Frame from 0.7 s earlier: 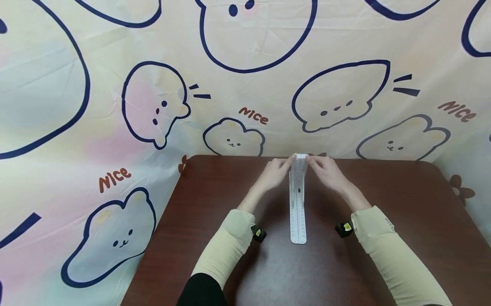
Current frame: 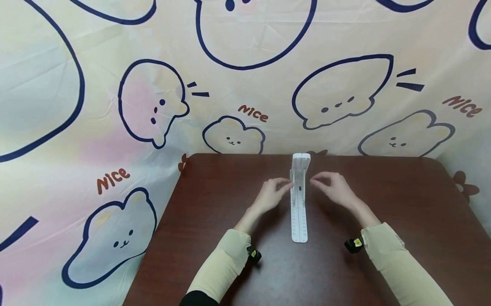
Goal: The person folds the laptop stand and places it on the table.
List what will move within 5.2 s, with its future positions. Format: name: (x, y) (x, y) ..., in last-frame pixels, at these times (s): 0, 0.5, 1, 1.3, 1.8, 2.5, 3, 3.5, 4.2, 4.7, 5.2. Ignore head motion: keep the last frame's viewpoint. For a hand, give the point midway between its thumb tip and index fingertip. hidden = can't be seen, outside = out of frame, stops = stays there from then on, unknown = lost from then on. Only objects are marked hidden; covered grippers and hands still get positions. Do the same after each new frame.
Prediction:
left hand: (286, 181) (289, 190) (289, 184) (285, 181) (287, 175) (283, 163) (294, 166) (294, 177) (293, 196) (290, 214) (291, 221)
right hand: (306, 179) (300, 193) (299, 187) (300, 182) (299, 177) (306, 162) (300, 164) (301, 177) (302, 198) (299, 218) (298, 223)

